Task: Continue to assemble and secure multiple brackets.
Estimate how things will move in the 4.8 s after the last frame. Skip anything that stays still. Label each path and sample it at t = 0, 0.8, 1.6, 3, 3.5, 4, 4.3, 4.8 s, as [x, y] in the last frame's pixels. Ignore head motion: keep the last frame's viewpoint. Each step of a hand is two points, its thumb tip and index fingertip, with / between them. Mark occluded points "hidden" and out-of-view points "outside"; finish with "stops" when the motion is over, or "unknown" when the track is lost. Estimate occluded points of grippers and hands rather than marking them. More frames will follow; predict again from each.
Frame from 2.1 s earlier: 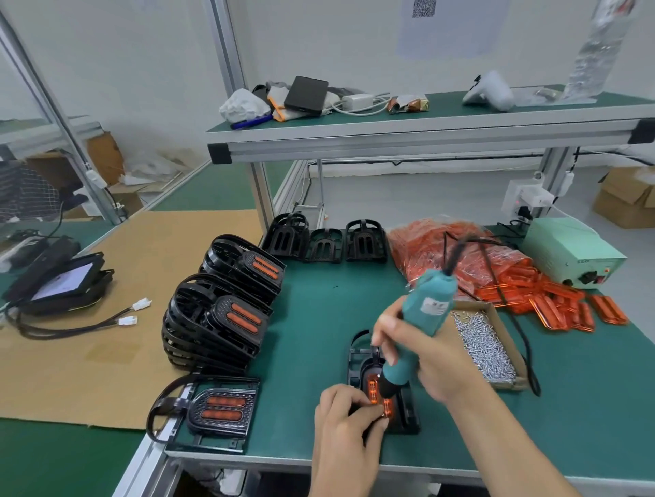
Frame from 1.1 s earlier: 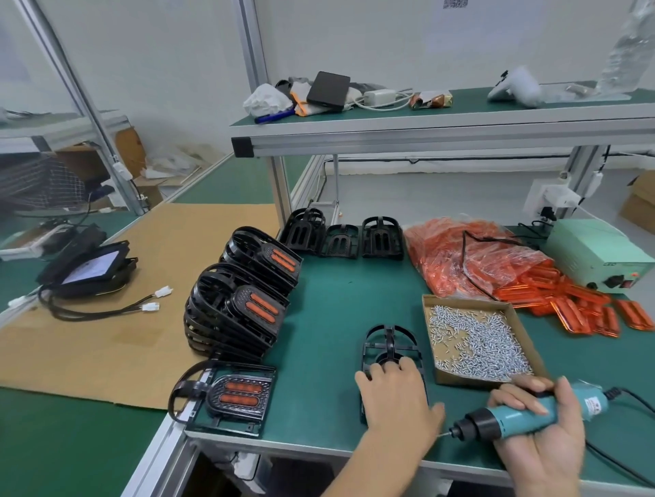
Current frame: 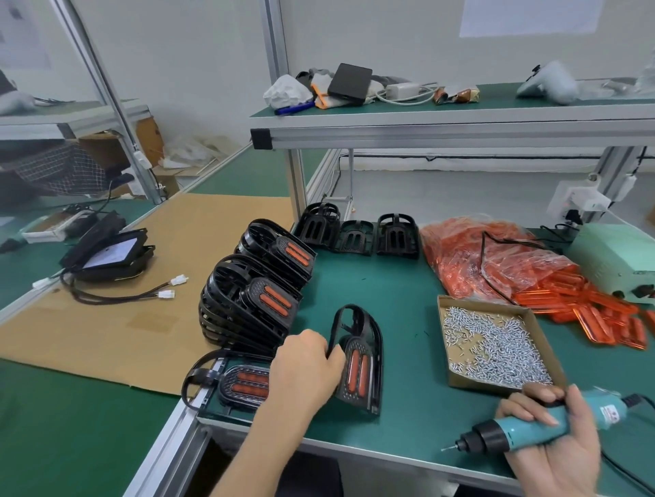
teal electric screwdriver: [545, 425] hidden [535, 425] [542, 417] [537, 418] [532, 418] stops
black bracket with orange reflector: [356, 362] [221, 380] [237, 380] [230, 376] stops
black plastic bracket: [397, 233] [397, 233] [397, 233] [397, 233] [395, 263] [391, 309] [388, 350] [393, 378]
left hand: [335, 342]/[317, 366] [195, 401]/[174, 367] [230, 398]/[207, 382] [395, 278]/[396, 254] unknown

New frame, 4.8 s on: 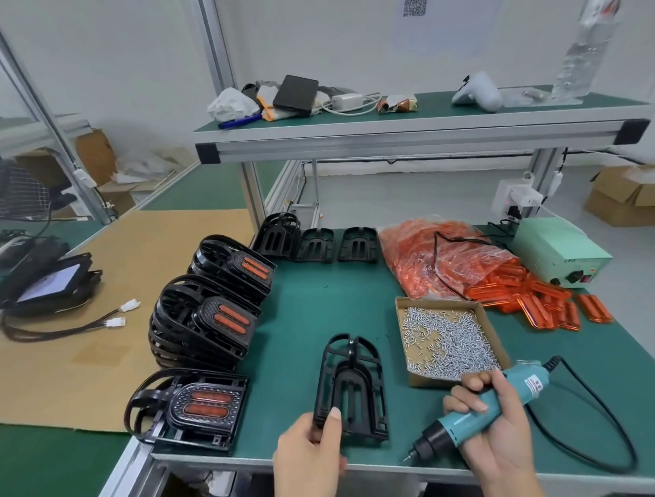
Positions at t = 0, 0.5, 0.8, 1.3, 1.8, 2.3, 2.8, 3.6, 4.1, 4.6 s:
black plastic bracket: [351, 387] [361, 378] stops
orange reflector insert: hidden hidden hidden hidden hidden hidden [386, 291] [367, 394] [361, 399] [359, 399]
left hand: [333, 407]/[337, 430] [346, 403]/[319, 416] [351, 406]/[316, 428] [423, 325]/[420, 328] [496, 311]/[497, 290] [491, 300]/[483, 289] [384, 298]/[386, 279] [356, 411]/[371, 396] [359, 420]/[369, 406] [358, 415]/[367, 403]

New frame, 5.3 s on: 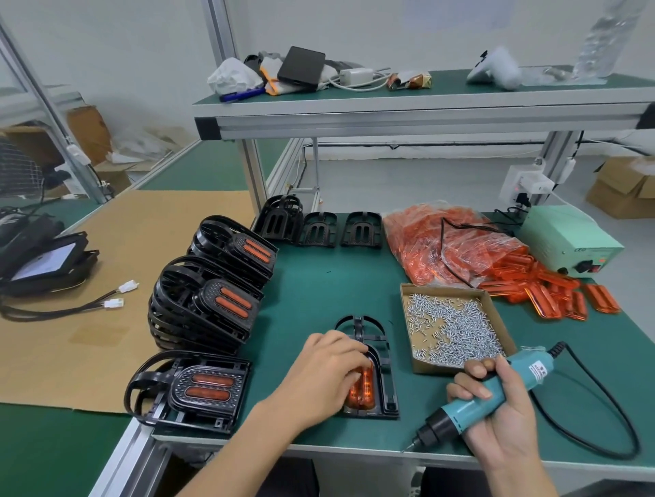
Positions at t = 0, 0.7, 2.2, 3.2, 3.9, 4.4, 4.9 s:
black plastic bracket: [368, 367] [368, 367] [368, 367] [368, 367] [374, 352] [371, 348] [371, 348]
orange reflector insert: [361, 387] [361, 356] [367, 378] [364, 388] [371, 370] [369, 365] [367, 360]
left hand: [360, 372]/[371, 363] [375, 369]/[369, 334] [398, 388]/[343, 385] [367, 405]/[370, 377] [375, 400]/[373, 373] [398, 346]/[395, 349] [422, 337]/[430, 336]

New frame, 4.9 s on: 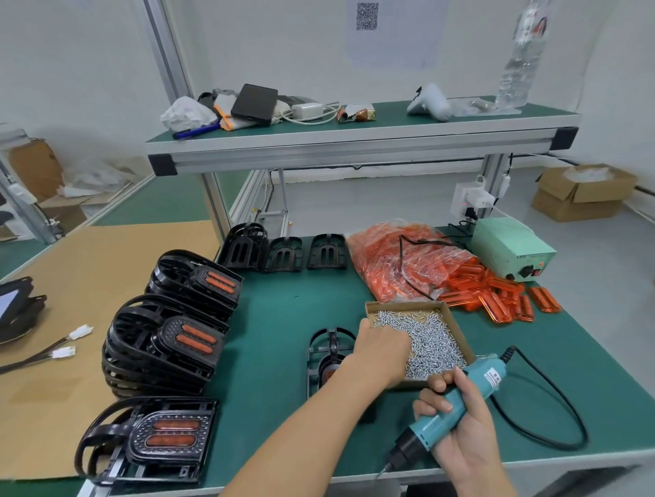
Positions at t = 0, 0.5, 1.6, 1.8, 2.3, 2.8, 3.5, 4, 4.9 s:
teal electric screwdriver: [451, 410] [449, 408] [461, 356] [450, 350] [447, 360] [435, 354] [356, 297] [349, 297] [330, 301]
small silver screw: hidden hidden [357, 388] [348, 381] [350, 392] [346, 396] hidden hidden hidden
left hand: [388, 354]/[396, 352] [391, 356]/[401, 362] [345, 381]/[353, 393] [342, 378]/[351, 389] [340, 383]/[350, 408] [339, 399]/[350, 408] [340, 370]/[338, 373] [338, 368]/[338, 368] [337, 370]/[335, 365]
right hand: [450, 369]/[449, 380] [448, 368]/[445, 379] [470, 317]/[466, 330] [458, 309]/[456, 323] [455, 319]/[452, 332] [439, 312]/[438, 327] [330, 278]/[335, 291] [323, 277]/[327, 289] [300, 288]/[308, 304]

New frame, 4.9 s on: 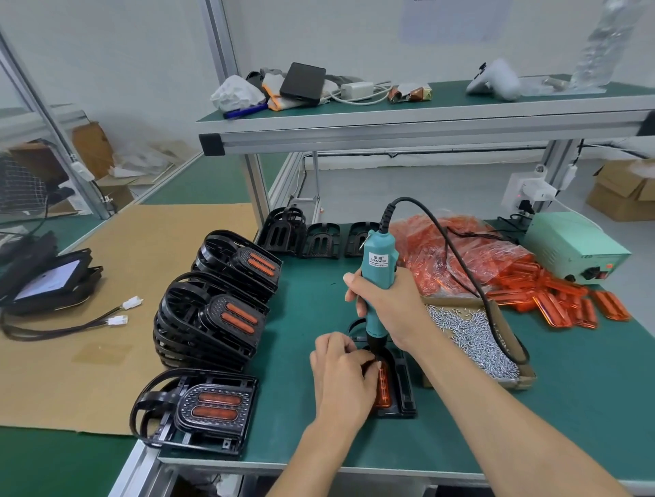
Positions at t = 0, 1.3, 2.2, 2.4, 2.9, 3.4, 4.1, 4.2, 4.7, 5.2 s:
teal electric screwdriver: [377, 290] [493, 328] [518, 406] [516, 408] [518, 406] [519, 397] [516, 375] [504, 364] [406, 316] [395, 319]
small silver screw: hidden hidden hidden hidden [441, 365] [424, 416] [409, 421] [403, 415] hidden hidden
left hand: [377, 361]/[374, 356] [391, 414]/[385, 392] [452, 351]/[445, 350] [453, 343]/[446, 350] [440, 368]/[442, 368] [419, 412]/[415, 419] [411, 427]/[412, 427] [403, 423]/[406, 422] [385, 402]/[379, 395] [386, 403]/[381, 397]
right hand: [347, 275]/[353, 292] [494, 288]/[495, 301] [522, 366]/[518, 378] [522, 366]/[518, 378] [527, 366]/[523, 380] [538, 355]/[532, 369] [516, 334]/[517, 347] [498, 322]/[500, 334] [374, 291]/[380, 310] [362, 298]/[368, 316]

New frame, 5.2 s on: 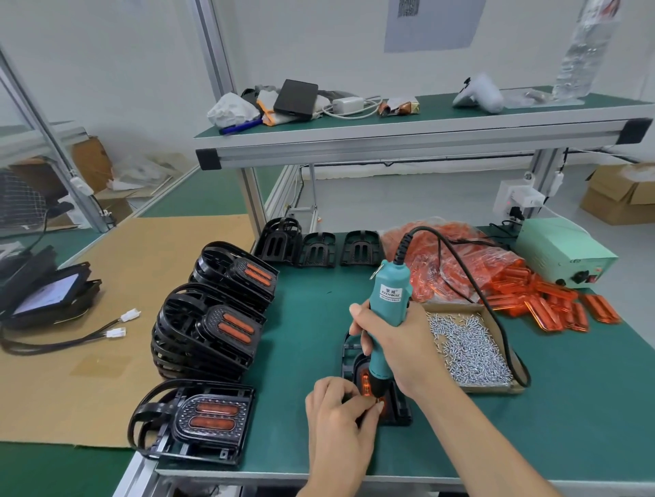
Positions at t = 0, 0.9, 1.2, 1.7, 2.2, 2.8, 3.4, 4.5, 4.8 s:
teal electric screwdriver: [387, 326] [376, 339] [381, 336] [458, 315] [512, 412] [510, 418] [507, 417] [499, 422] [502, 418]
black plastic bracket: [368, 374] [368, 374] [368, 374] [368, 374] [379, 378] [373, 347] [330, 378] [162, 429] [179, 427]
orange reflector insert: [369, 389] [369, 389] [369, 389] [369, 389] [377, 388] [355, 386] [334, 385] [195, 414] [212, 415]
left hand: [382, 410]/[376, 404] [378, 419]/[372, 412] [380, 419]/[374, 411] [381, 417]/[379, 405] [397, 408]/[384, 413] [381, 366]/[369, 373] [304, 376]/[291, 402] [188, 446]/[108, 441] [204, 444]/[122, 438]
right hand: [354, 306]/[361, 324] [336, 336]/[347, 354] [341, 336]/[355, 353] [456, 280]/[454, 289] [533, 373]/[523, 383] [536, 380]/[519, 386] [517, 372]/[511, 384] [486, 366]/[445, 363] [496, 361]/[481, 369]

